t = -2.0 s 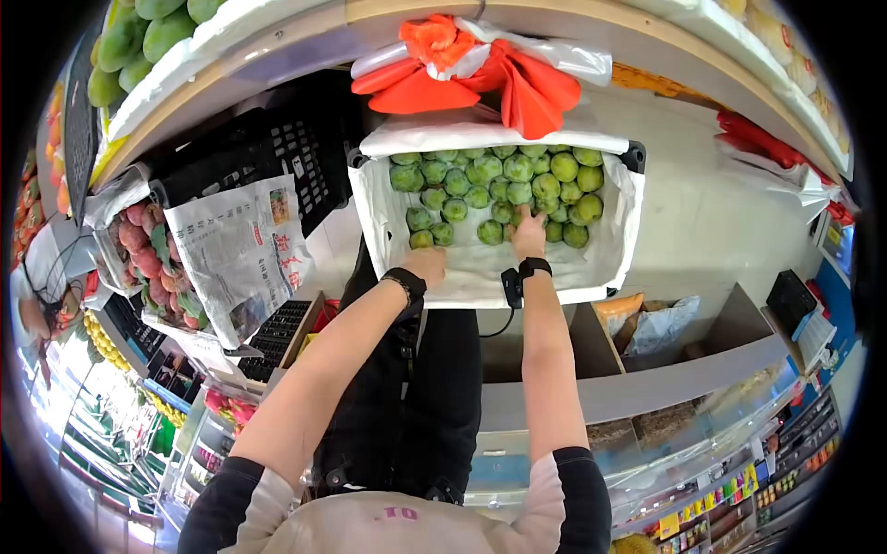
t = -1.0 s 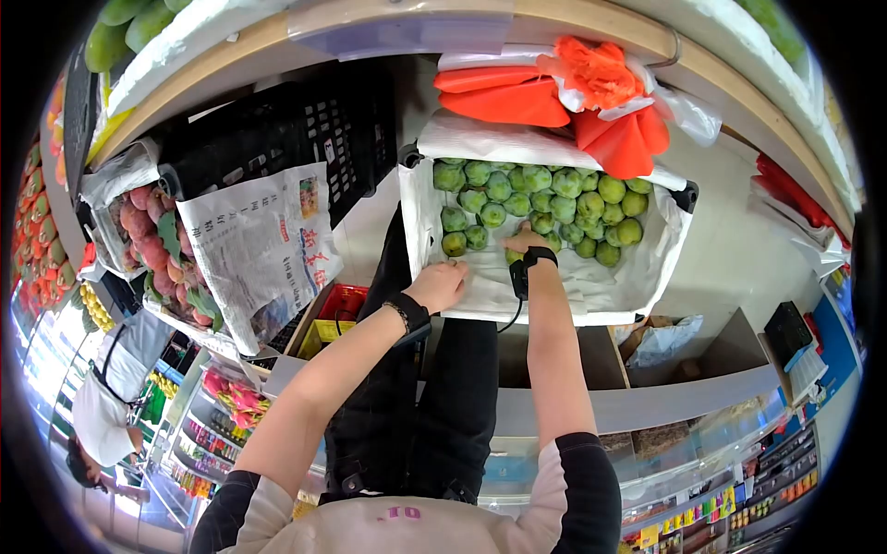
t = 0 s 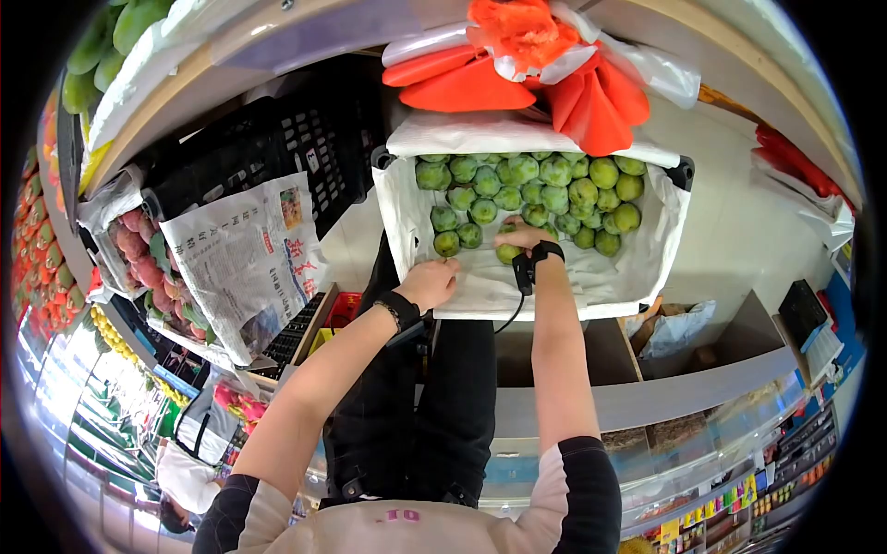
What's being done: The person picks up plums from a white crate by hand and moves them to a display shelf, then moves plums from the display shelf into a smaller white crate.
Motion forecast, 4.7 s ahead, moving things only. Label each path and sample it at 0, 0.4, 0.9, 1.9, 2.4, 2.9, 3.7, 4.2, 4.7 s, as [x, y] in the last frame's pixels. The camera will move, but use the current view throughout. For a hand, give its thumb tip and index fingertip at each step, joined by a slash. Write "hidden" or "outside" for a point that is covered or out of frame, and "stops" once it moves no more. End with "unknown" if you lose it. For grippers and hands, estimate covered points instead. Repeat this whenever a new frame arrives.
yellow-green plum: [509, 251] [537, 257] [559, 347] [539, 373] [532, 377] [529, 479] hidden hidden hidden
green plum: [510, 230] [528, 233] [563, 305] [548, 338] [543, 342] [536, 455] hidden hidden hidden
pair of green plums: [457, 240] [457, 240] [478, 219] [482, 209] [479, 213] [498, 291] [215, 546] hidden hidden
left hand: [451, 278]/[454, 268] [457, 273]/[460, 263] [464, 245]/[478, 238] [472, 237]/[491, 226] [469, 241]/[487, 221] [496, 323]/[484, 275] [165, 552]/[225, 550] unknown
right hand: [497, 243]/[508, 224] [537, 242]/[530, 218] [583, 348]/[570, 286] [560, 375]/[556, 317] [552, 382]/[550, 320] [549, 492]/[547, 426] unknown

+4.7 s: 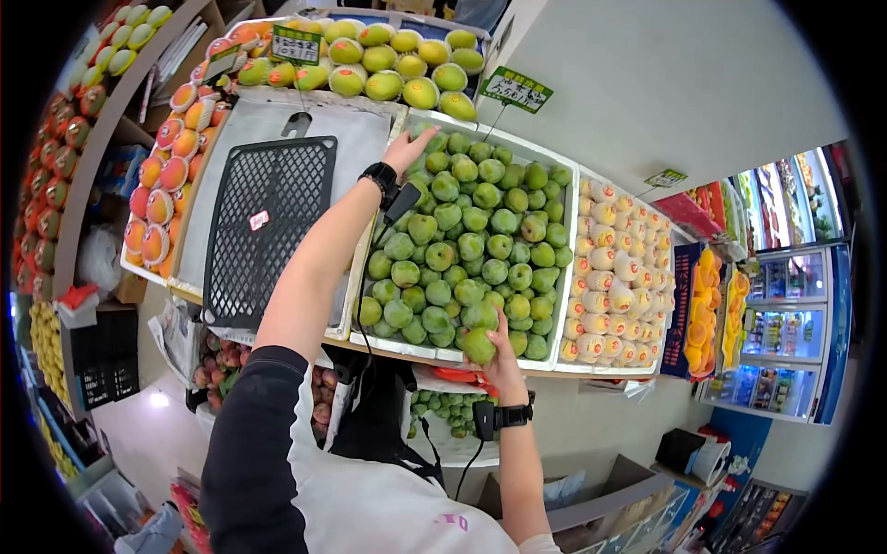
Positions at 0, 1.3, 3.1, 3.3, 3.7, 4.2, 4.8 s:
green plum: [480, 317] [423, 201] hidden hidden hidden hidden hidden
left hand: [437, 128]/[423, 136] [417, 207]/[419, 190] unknown
right hand: [492, 330]/[494, 305] [502, 348]/[504, 329] unknown

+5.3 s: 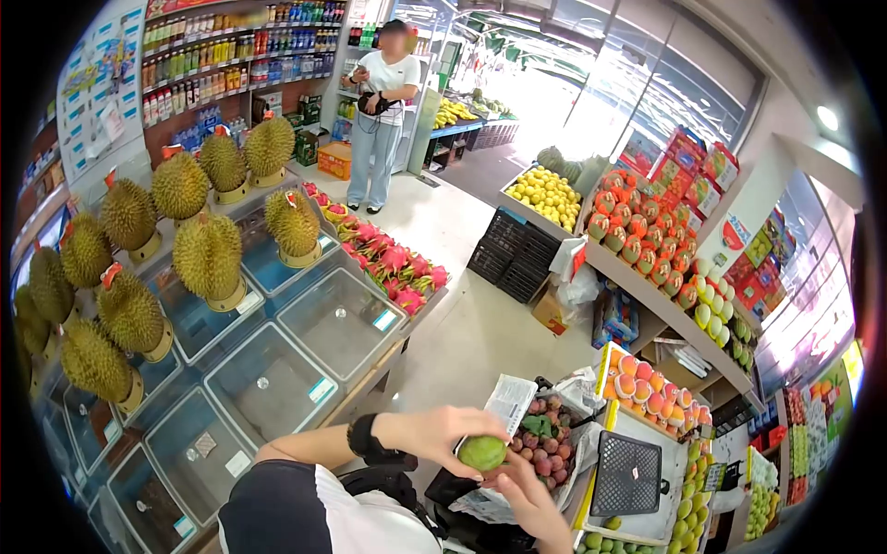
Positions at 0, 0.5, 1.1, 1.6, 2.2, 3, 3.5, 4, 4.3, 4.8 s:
yellow-green plum: [482, 452] [495, 500] [491, 496] [503, 488] [495, 489] [506, 488] [502, 490] [493, 404] [427, 344] [446, 370]
left hand: [472, 479]/[507, 444] [486, 509]/[526, 492] [479, 504]/[525, 491] [489, 500]/[516, 484] [478, 500]/[513, 486] [494, 502]/[517, 485] [492, 502]/[508, 485] [487, 402]/[501, 397] [422, 340]/[430, 339] [449, 366]/[448, 364]
right hand: [500, 480]/[499, 457] [508, 499]/[502, 484] [502, 498]/[500, 485] [495, 494]/[505, 482] [483, 494]/[499, 480] [499, 493]/[515, 481] [494, 496]/[512, 483] [517, 503]/[523, 489] [511, 507]/[519, 498] [504, 500]/[512, 487]

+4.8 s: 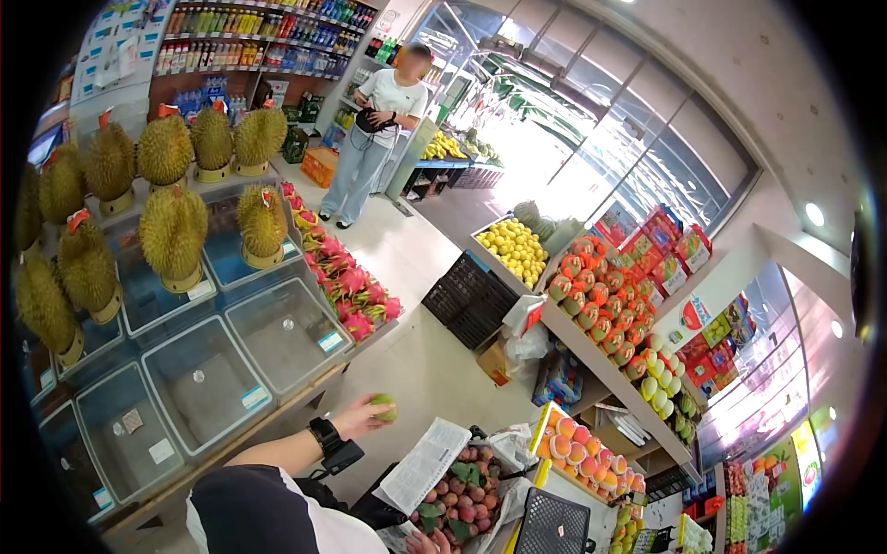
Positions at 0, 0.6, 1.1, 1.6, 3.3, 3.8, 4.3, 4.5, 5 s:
yellow-green plum: [384, 407] [366, 406] [388, 449] [400, 456] [400, 444] [374, 418] [420, 485] [424, 515] outside
left hand: [388, 404]/[387, 401] [366, 392]/[367, 398] [397, 448]/[387, 440] [409, 447]/[409, 451] [409, 440]/[407, 435] [377, 407]/[388, 419] [429, 480]/[434, 486] [442, 511]/[442, 522] outside
right hand: [426, 544]/[435, 531] [409, 547]/[419, 536] [399, 540]/[412, 534] [408, 550]/[419, 541] outside outside outside outside outside

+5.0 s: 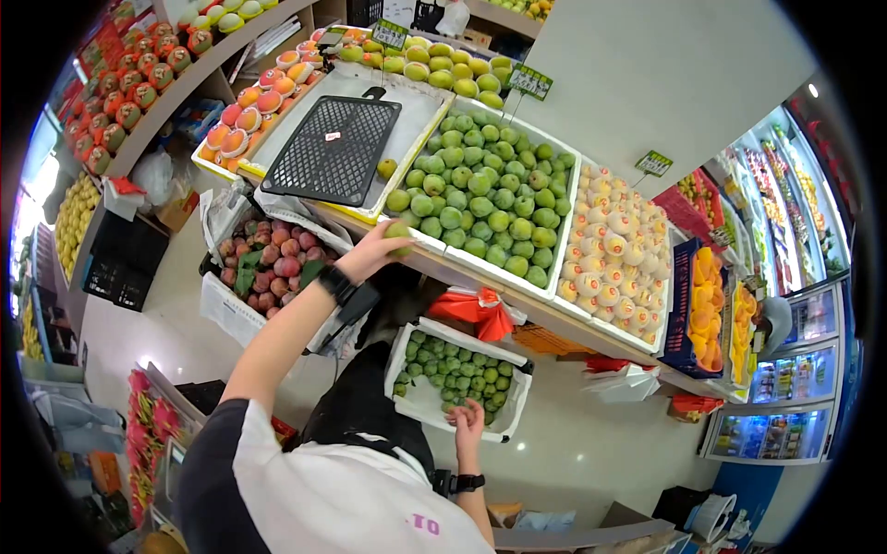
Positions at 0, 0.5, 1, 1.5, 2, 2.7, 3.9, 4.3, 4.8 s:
yellow-green plum: [398, 235] [445, 187] [438, 188] [438, 188] hidden hidden hidden hidden hidden
left hand: [405, 235]/[409, 226] [454, 193]/[447, 174] [453, 195]/[446, 164] [434, 347]/[417, 349] [403, 392]/[413, 383] [284, 424]/[279, 413] [442, 373]/[446, 370] [449, 360]/[461, 356] [451, 364]/[462, 360]
right hand: [459, 412]/[467, 401] [472, 362]/[483, 356] [466, 396]/[474, 390] [452, 479]/[450, 476] [464, 465]/[458, 471] [439, 394]/[446, 394] [477, 368]/[467, 386] [470, 360]/[468, 390] [470, 362]/[467, 390]

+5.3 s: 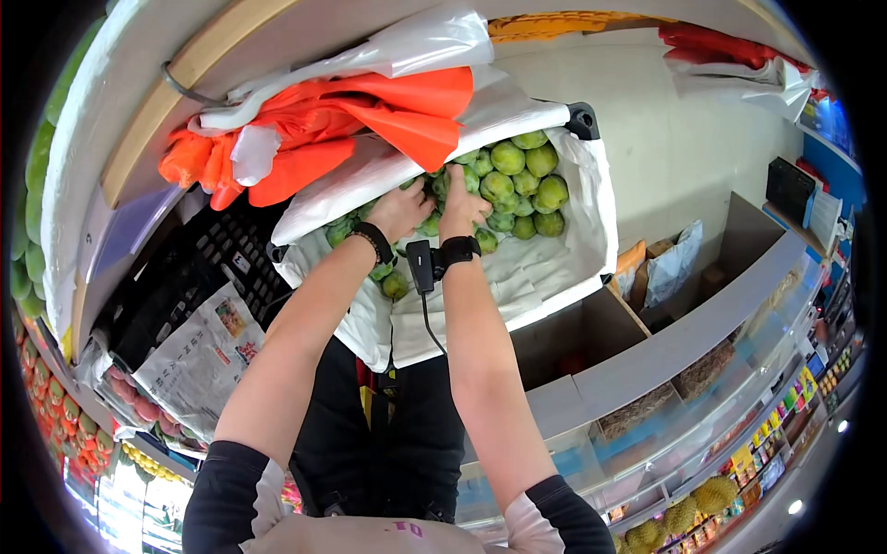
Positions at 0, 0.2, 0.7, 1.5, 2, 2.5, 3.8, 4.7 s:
pair of green plums: [416, 187] [420, 192] [411, 193] [375, 455] outside outside hidden hidden
pair of green plums: [455, 180] [456, 186] [445, 193] [574, 529] outside outside hidden hidden
left hand: [407, 229]/[427, 199] [400, 227]/[423, 200] [403, 222]/[415, 206] [393, 479]/[371, 427] unknown
right hand: [450, 167]/[486, 211] [454, 172]/[486, 209] [428, 187]/[465, 187] [626, 525]/[565, 514] outside outside unknown

